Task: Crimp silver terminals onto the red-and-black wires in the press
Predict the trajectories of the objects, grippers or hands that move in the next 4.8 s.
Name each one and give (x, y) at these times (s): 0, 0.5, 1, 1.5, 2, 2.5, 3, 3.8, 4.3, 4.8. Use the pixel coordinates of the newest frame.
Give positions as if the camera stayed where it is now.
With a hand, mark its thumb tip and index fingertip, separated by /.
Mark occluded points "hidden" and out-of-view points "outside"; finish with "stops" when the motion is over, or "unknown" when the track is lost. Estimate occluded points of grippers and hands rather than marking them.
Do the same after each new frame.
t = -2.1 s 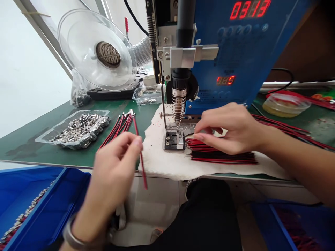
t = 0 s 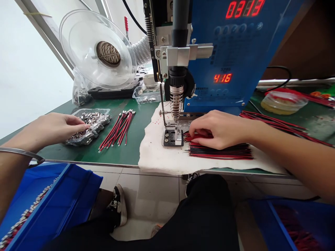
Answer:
small silver terminal: hidden (100, 115) (168, 124) (173, 128) stops
left hand: (93, 124)/(84, 131) (104, 120)/(99, 120) (168, 119)/(162, 123) (174, 125)/(171, 128) stops
right hand: (197, 139)/(198, 141) (198, 139)/(197, 142) (193, 138)/(196, 141) (194, 136)/(194, 140) (190, 139)/(191, 141) (193, 136)/(188, 140) (191, 140)/(194, 142) (185, 135)/(189, 136) (182, 130)/(184, 132) (185, 128)/(180, 132)

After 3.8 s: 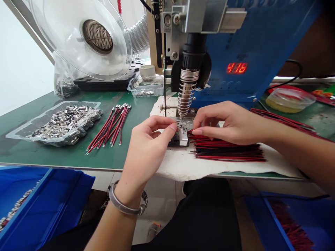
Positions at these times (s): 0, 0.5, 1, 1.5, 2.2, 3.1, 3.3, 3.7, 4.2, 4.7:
red-and-black wire: (208, 130) (208, 124) stops
right hand: (193, 134)/(196, 135) (189, 128)/(190, 130) (192, 126)/(185, 131) (191, 125)/(191, 127) stops

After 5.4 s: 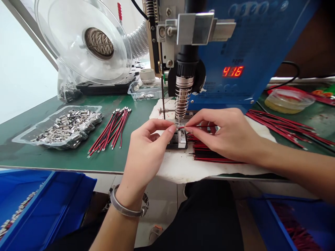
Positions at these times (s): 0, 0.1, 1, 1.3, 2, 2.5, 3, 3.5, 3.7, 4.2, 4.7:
left hand: (179, 125)/(174, 130) (178, 126)/(174, 129) (179, 125)/(176, 131) (180, 125)/(176, 131) (179, 124)/(176, 132) (173, 118)/(169, 132) (171, 118)/(168, 132) (169, 119)/(169, 134) (169, 119)/(169, 134) (167, 124)/(160, 120) (170, 125)/(162, 125)

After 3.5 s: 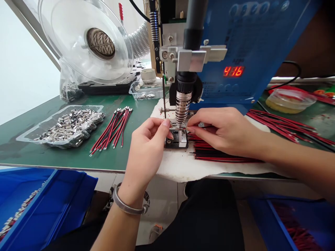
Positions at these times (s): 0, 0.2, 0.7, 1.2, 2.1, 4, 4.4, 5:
small silver terminal: (176, 128) (176, 128) (176, 128) (177, 128) (131, 95) hidden hidden hidden
red-and-black wire: (205, 127) (205, 127) (205, 126) (205, 127) (140, 148) hidden hidden hidden
red-and-black wire: hidden hidden hidden hidden hidden hidden (221, 133) (212, 126)
left hand: (170, 118)/(170, 133) (170, 118)/(169, 133) (168, 123)/(161, 119) (170, 124)/(163, 124) (147, 133)/(144, 155) (84, 127)/(69, 132) (86, 117)/(72, 132) (87, 119)/(75, 133)
right hand: (190, 128)/(188, 133) (190, 128)/(188, 133) (190, 128)/(189, 132) (190, 129)/(189, 134) (202, 141)/(213, 150) (202, 137)/(204, 142) (201, 133)/(207, 136) (191, 127)/(194, 131)

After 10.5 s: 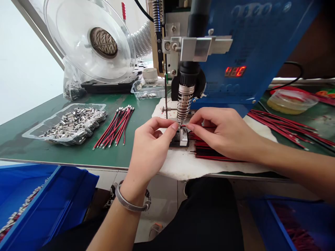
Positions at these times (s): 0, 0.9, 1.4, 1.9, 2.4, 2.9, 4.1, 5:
left hand: (180, 122)/(175, 128) (180, 122)/(174, 129) (181, 122)/(175, 129) (184, 123)/(177, 128) (181, 123)/(176, 129) (175, 117)/(171, 131) (174, 119)/(166, 138) (175, 116)/(166, 139)

